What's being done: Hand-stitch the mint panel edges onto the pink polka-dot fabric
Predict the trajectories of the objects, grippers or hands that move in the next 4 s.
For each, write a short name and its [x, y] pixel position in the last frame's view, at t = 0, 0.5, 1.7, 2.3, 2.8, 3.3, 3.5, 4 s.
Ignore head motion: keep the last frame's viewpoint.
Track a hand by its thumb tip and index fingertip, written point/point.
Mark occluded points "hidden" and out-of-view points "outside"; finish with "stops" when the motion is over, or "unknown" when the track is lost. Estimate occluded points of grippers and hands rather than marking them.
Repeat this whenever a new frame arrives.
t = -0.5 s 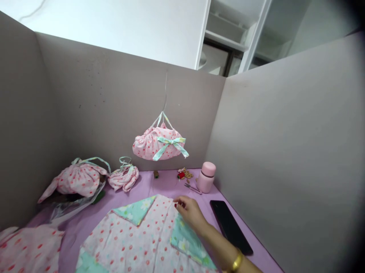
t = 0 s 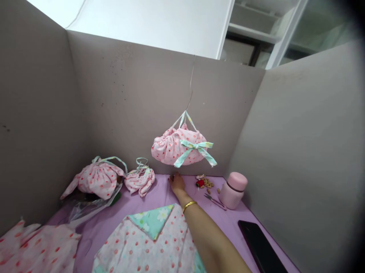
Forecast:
olive green thread spool: [172, 178] [178, 233] outside outside [214, 249] [178, 185] stops
right hand: [169, 175]/[171, 173] [181, 232]/[176, 221] outside outside/[181, 272] [208, 233]/[202, 230] [202, 209]/[196, 206] [178, 263]/[173, 248] outside

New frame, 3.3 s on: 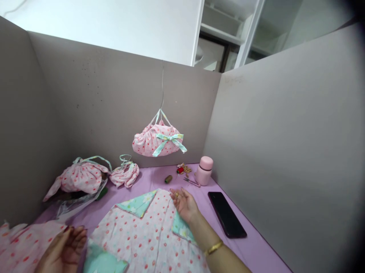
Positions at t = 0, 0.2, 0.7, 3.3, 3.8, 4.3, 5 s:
left hand: [82, 227]/[76, 230] [132, 246]/[131, 250] [144, 259]/[146, 269] [157, 230]/[155, 233] [155, 235]/[154, 237] stops
right hand: [177, 186]/[173, 186] [155, 220]/[153, 213] [157, 248]/[157, 260] unknown

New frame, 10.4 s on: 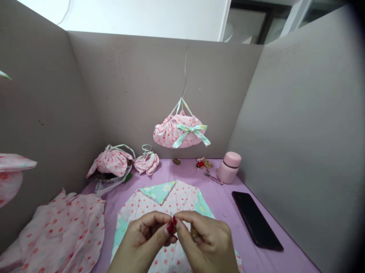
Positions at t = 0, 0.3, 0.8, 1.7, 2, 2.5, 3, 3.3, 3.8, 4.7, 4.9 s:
left hand: [174, 222]/[177, 227] [173, 224]/[176, 225] [174, 223]/[176, 225] [175, 223]/[179, 218] [174, 223]/[178, 218] [175, 225]/[177, 225] [175, 223]/[179, 220] [170, 219]/[172, 216] [168, 217]/[169, 224] [166, 216]/[167, 221] [169, 219]/[171, 219]

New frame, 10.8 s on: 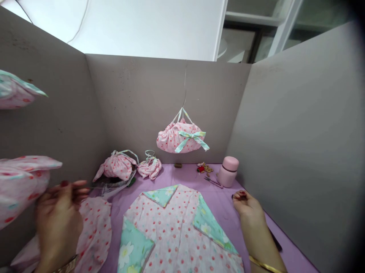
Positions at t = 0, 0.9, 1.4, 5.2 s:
right hand: [247, 180]/[244, 177] [158, 231]/[164, 238] [192, 197]/[193, 187] unknown

